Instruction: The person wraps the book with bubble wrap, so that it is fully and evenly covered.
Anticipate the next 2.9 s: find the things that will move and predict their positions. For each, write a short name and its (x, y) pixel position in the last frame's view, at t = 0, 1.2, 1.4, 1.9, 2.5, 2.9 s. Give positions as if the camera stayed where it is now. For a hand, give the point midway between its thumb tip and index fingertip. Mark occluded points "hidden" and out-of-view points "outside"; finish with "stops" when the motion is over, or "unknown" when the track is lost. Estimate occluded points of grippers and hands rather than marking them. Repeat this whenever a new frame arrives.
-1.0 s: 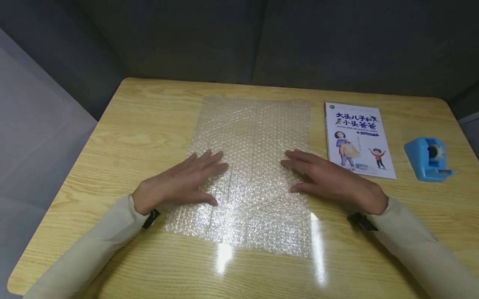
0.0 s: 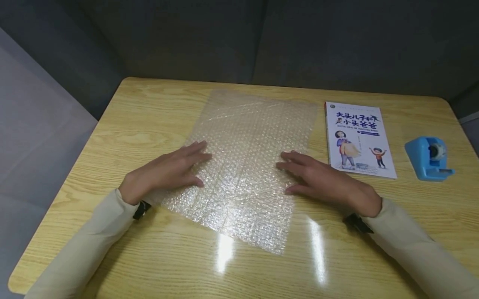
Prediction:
clear bubble wrap sheet: (243, 164) (235, 161) stops
left hand: (214, 170) (200, 162) (198, 161) (196, 159) (196, 156) (206, 153)
right hand: (287, 177) (273, 184) (272, 185) (271, 186) (275, 184) (286, 178)

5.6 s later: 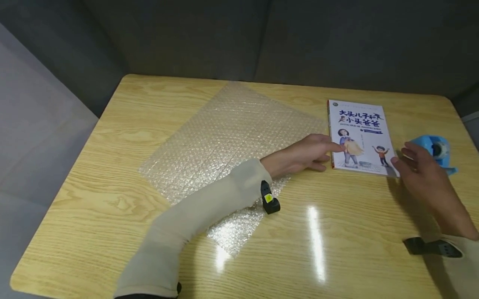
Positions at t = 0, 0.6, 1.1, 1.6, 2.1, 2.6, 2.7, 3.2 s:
white illustrated children's book: (362, 137) (362, 136) (362, 136) (362, 138) (364, 137) (371, 137) (373, 136) hidden
left hand: (350, 147) (351, 146) (346, 144) (354, 146) (355, 146) (360, 146) (362, 145) unknown
right hand: (405, 149) (403, 150) (400, 150) (396, 155) (396, 154) (399, 152) (401, 151) unknown

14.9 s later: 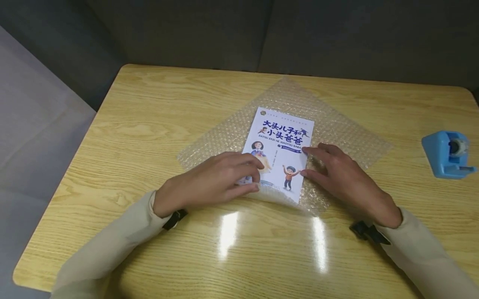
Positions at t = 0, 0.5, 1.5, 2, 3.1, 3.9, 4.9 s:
clear bubble wrap sheet: (275, 189) (279, 170) (279, 169) (280, 169) (280, 169) (280, 170) hidden
left hand: (264, 186) (268, 162) (273, 156) (274, 157) (272, 181) (274, 173) unknown

